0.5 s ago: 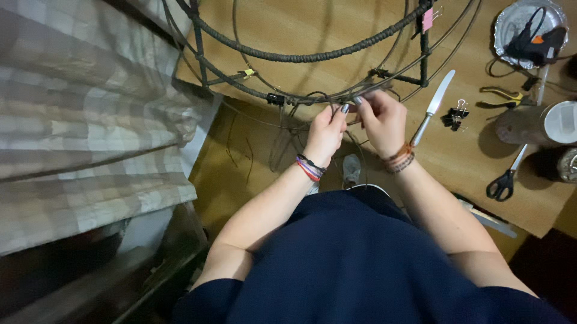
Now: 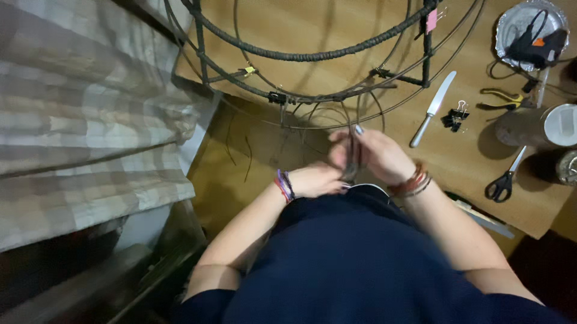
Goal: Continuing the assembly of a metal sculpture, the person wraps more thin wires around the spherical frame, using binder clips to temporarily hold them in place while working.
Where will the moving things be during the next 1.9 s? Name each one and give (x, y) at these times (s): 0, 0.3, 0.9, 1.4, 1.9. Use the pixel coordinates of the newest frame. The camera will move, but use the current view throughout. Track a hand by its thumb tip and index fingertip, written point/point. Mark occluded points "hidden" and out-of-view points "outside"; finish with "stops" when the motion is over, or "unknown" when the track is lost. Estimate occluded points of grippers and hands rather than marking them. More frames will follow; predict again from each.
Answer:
thin brown wrapping wire: (351, 147) (335, 149) (351, 156) (327, 131) (353, 142)
left hand: (345, 181)/(342, 184) (329, 144)/(342, 135) (332, 162)/(337, 159) (323, 144)/(337, 139) (339, 168)/(336, 182)
right hand: (354, 128)/(336, 142) (343, 183)/(338, 178) (359, 157)/(352, 179) (340, 186)/(341, 191) (356, 154)/(345, 166)

